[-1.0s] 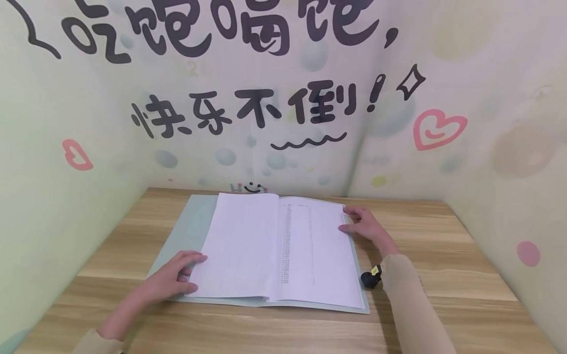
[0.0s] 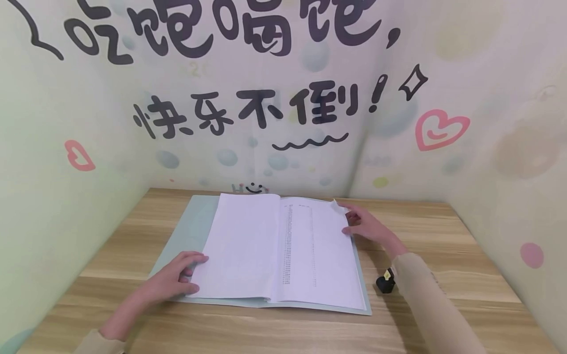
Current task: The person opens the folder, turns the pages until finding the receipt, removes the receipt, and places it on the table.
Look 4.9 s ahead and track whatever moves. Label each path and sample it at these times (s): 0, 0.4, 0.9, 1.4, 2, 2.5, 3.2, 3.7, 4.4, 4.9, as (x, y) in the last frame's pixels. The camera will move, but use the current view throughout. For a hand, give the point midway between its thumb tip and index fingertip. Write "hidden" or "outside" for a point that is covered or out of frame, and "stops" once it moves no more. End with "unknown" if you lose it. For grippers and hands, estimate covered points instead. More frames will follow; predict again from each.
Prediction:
white page with printed table: (317, 249) (317, 247) (318, 242) (307, 236) (288, 235) (264, 237) (243, 242) (232, 243) (237, 247) (236, 247)
left hand: (205, 273) (205, 273) (205, 273) (204, 273) (203, 274) (202, 273) (196, 274) (191, 273) stops
right hand: (339, 216) (343, 208) (339, 200) (327, 180) (291, 168) (255, 170) (230, 183) (219, 200) (219, 219) (217, 230)

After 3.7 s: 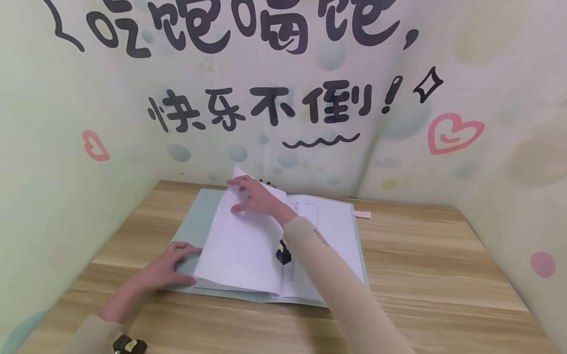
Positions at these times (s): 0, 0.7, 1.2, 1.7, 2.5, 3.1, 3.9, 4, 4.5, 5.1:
right hand: (229, 196) (228, 214) (225, 225) (226, 229) (227, 230) (244, 213) (307, 196) (314, 196) (341, 200) (349, 216)

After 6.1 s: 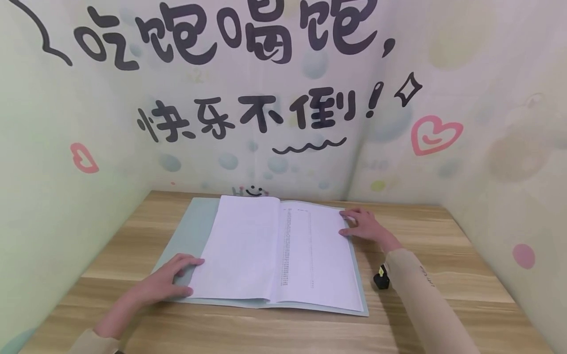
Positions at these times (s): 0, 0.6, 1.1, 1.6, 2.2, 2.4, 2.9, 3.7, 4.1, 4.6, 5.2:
white page with printed table: (315, 253) (315, 252) (315, 250) (316, 249) (317, 242) (316, 237) (299, 234) (267, 236) (249, 237) (238, 242) (234, 246)
right hand: (339, 221) (338, 219) (341, 217) (341, 211) (334, 191) (329, 184) (307, 172) (264, 169) (246, 175) (231, 190) (223, 206)

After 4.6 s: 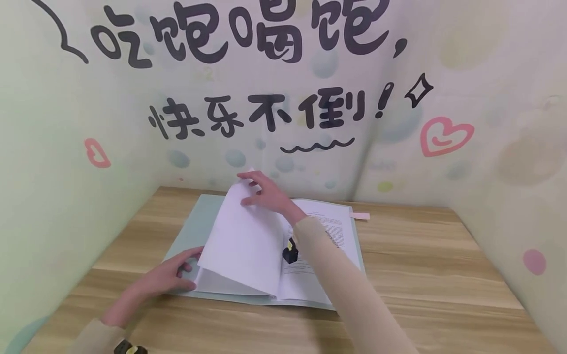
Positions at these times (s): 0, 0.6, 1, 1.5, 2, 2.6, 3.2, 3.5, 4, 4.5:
right hand: (239, 188) (231, 204) (231, 214) (230, 220) (229, 228) (233, 224) (266, 200) (294, 194) (320, 198) (337, 206)

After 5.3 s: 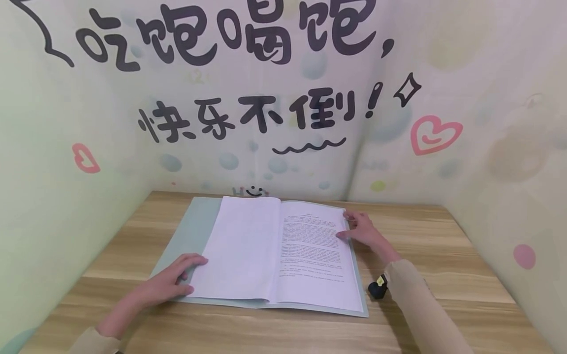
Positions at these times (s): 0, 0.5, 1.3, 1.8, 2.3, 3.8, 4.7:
white page with printed paragraphs: (316, 253) (316, 253) (316, 253) (316, 251) (316, 244) (268, 236) (237, 246)
right hand: (339, 222) (339, 224) (339, 219) (340, 211) (336, 204) (261, 172) (227, 199)

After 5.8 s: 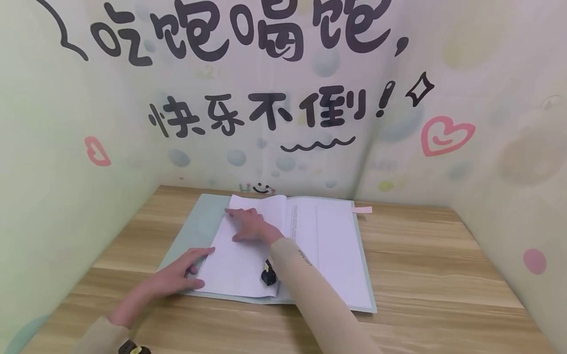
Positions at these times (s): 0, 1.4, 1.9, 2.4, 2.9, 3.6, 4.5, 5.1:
right hand: (229, 223) (258, 194) (315, 187) (345, 195) (350, 212) (346, 226) stops

